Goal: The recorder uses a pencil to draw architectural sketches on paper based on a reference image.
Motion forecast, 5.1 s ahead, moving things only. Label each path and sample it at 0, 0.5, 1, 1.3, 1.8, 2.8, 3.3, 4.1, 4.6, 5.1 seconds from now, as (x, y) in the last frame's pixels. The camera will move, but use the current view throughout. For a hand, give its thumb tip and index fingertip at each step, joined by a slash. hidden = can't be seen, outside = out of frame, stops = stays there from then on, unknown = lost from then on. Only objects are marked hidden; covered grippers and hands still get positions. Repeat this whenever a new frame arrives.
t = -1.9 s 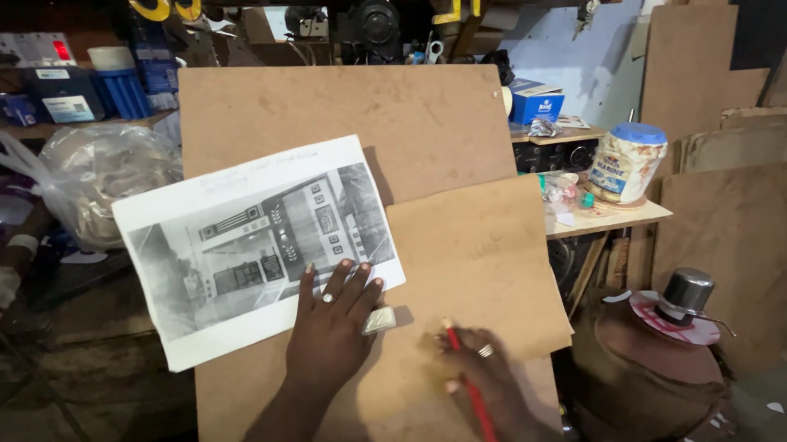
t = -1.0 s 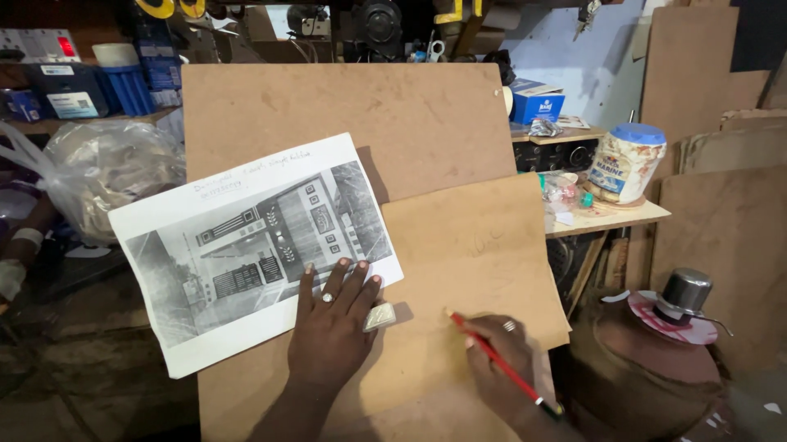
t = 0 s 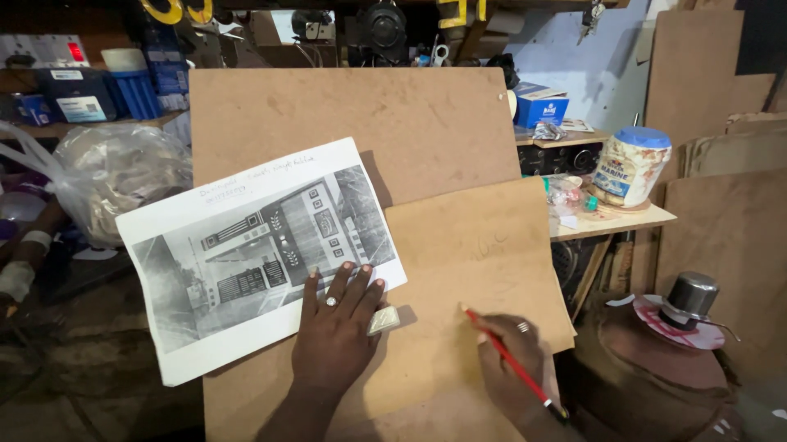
red pencil: (513, 362) (513, 356) (503, 359) (505, 356) (509, 359) (483, 379) (479, 378) (508, 371) (523, 356) (515, 364)
right hand: (481, 338)/(476, 327) (484, 331)/(479, 317) (476, 330)/(474, 317) (478, 331)/(474, 317) (483, 332)/(480, 318) (458, 348)/(455, 334) (452, 352)/(448, 337) (478, 344)/(476, 330) (497, 331)/(494, 317) (484, 340)/(478, 325)

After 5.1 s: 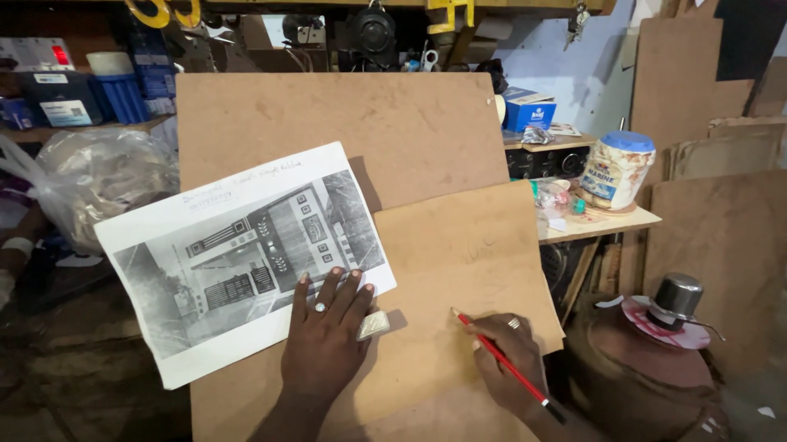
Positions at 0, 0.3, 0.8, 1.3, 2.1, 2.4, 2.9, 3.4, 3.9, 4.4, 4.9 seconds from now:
red pencil: (508, 365) (505, 360) (509, 356) (508, 351) (514, 358) (516, 358) (509, 370) (510, 356) (530, 354) (522, 336) (496, 368)
brown paper sheet: (443, 297) (443, 297) (443, 297) (443, 297) (443, 297) (443, 297) (443, 297) (443, 297) (443, 297) (439, 305) (427, 316)
right hand: (477, 342)/(471, 327) (480, 332)/(474, 318) (477, 336)/(470, 320) (484, 326)/(480, 312) (491, 332)/(484, 317) (488, 334)/(483, 321) (481, 344)/(477, 330) (486, 339)/(478, 321) (508, 328)/(503, 308) (498, 332)/(514, 292) (473, 359)/(490, 324)

